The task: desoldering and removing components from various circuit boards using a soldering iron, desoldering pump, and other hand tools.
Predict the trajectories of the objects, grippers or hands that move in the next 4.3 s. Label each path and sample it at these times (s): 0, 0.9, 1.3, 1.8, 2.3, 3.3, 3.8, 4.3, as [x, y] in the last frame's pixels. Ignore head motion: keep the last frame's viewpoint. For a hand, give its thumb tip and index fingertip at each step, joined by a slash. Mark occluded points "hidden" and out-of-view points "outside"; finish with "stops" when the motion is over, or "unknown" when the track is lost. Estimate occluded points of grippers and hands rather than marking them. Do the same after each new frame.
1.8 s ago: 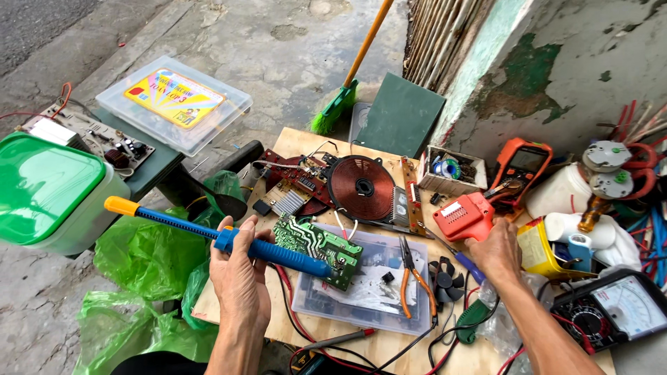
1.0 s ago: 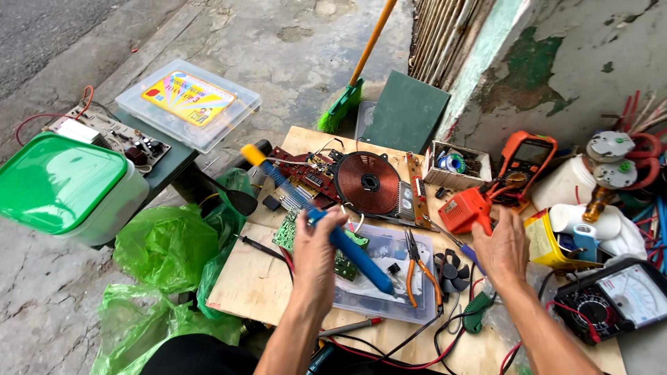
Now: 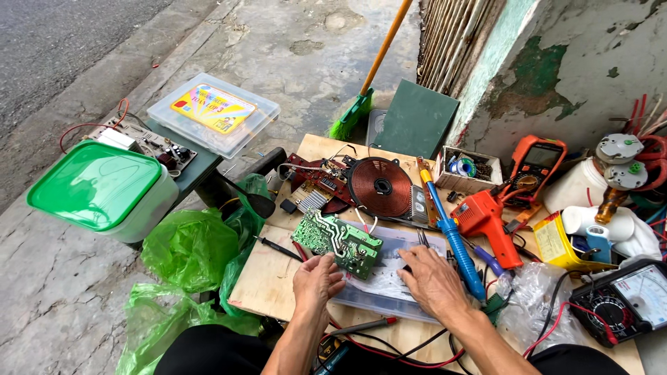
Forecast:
green and brown circuit board: [337, 243] [351, 244] [351, 244] [350, 234] [388, 205] [387, 235] stops
small electronic component: hidden [409, 259] [407, 263] hidden hidden [401, 254] [392, 249] [393, 252]
left hand: [332, 252]/[324, 257] [359, 252]/[356, 258] [360, 259]/[357, 260] [359, 249]/[364, 250] [377, 220]/[371, 199] [372, 263]/[373, 253] stops
right hand: [401, 273]/[399, 252] [410, 263]/[404, 251] [410, 257]/[407, 255] [409, 260]/[395, 248] [389, 245]/[387, 258] [402, 256]/[399, 251] [393, 255]/[388, 242] [392, 258]/[393, 254]

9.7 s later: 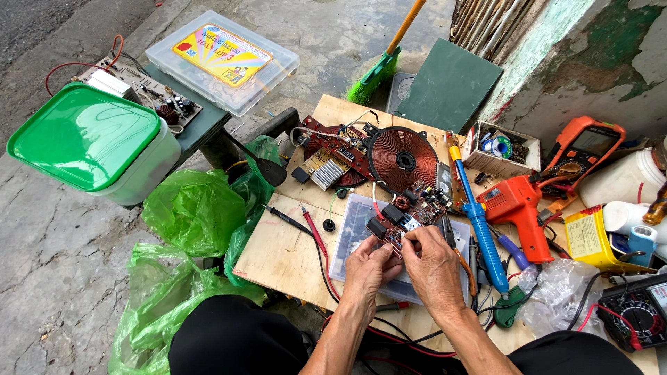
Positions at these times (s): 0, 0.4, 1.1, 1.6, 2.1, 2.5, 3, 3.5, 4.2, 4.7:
right hand: [405, 243]/[407, 243] [404, 243]/[404, 229] [403, 243]/[405, 235] [402, 242]/[405, 237] [403, 242]/[405, 237] [406, 242]/[404, 233] [404, 242]/[402, 232] [407, 242]/[397, 229] stops

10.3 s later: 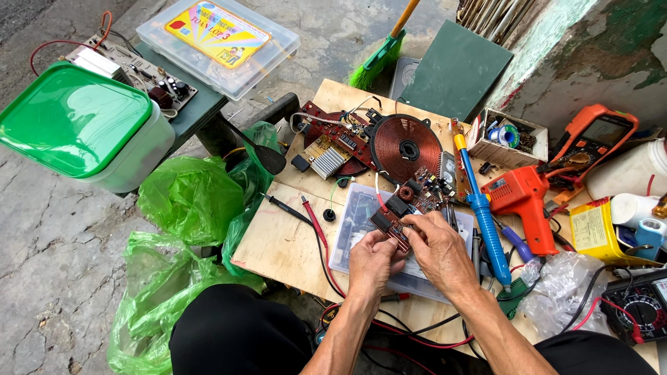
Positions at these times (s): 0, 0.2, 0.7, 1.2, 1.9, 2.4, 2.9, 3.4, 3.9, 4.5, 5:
orange soldering gun: [516, 192] [516, 192] [516, 192] [516, 192] [516, 192] [513, 190] [545, 180] [490, 193] outside outside outside
green and brown circuit board: [413, 206] [412, 207] [423, 195] [382, 171] [376, 191] stops
small electronic component: hidden [417, 219] [419, 226] [421, 234] [424, 234] [430, 237] stops
clear plastic bag: [563, 290] [563, 290] [563, 290] [563, 290] [563, 290] [563, 290] [563, 290] [563, 290] [563, 290] [638, 288] outside
left hand: [395, 241]/[392, 233] [388, 241]/[388, 240] [419, 226]/[402, 212] [359, 193]/[378, 198] [381, 229]/[384, 238] [396, 234]/[402, 244] [432, 221]/[436, 241] [497, 177]/[494, 170] [556, 258]/[555, 262] [632, 233]/[624, 245] [633, 268]/[616, 242]
right hand: [409, 229]/[402, 219] [420, 229]/[418, 220] [442, 249]/[440, 246] [421, 241]/[425, 231] [423, 236]/[428, 218] [522, 222]/[543, 211] [549, 211]/[578, 193] [506, 237]/[550, 180] [625, 232]/[652, 206] outside outside

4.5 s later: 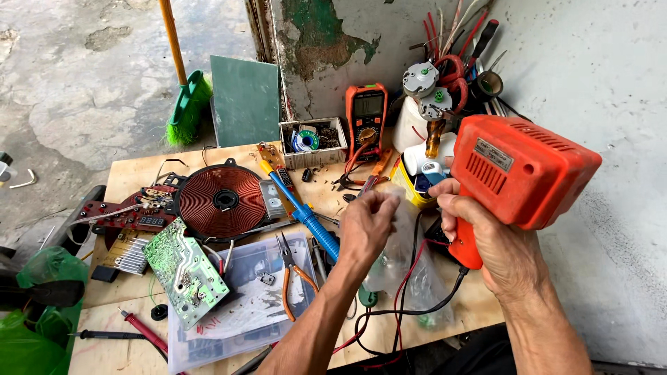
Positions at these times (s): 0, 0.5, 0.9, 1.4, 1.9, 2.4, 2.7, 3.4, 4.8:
orange soldering gun: [518, 173] [493, 182] [444, 214] [430, 221] [374, 226] [249, 249] [205, 266] [211, 259] [285, 280]
clear plastic bag: [404, 250] [401, 237] [388, 279] stops
thin metal tweezers: hidden hidden hidden hidden hidden [176, 310] [146, 306] [95, 324] [162, 312]
left hand: [396, 197]/[397, 208] [400, 232]/[392, 209] [436, 311]/[446, 307] [360, 312]/[360, 299] [362, 302]/[350, 290] [84, 302]/[97, 308] [103, 314]/[111, 302] [113, 322]/[133, 326] [182, 304]/[181, 301]
right hand: [447, 198]/[443, 162] [432, 210]/[425, 208] [409, 245]/[415, 229] [387, 250]/[390, 235] [338, 254]/[343, 258] [216, 297]/[216, 286] [185, 309]/[183, 291] [190, 295]/[192, 270] [273, 309]/[278, 307]

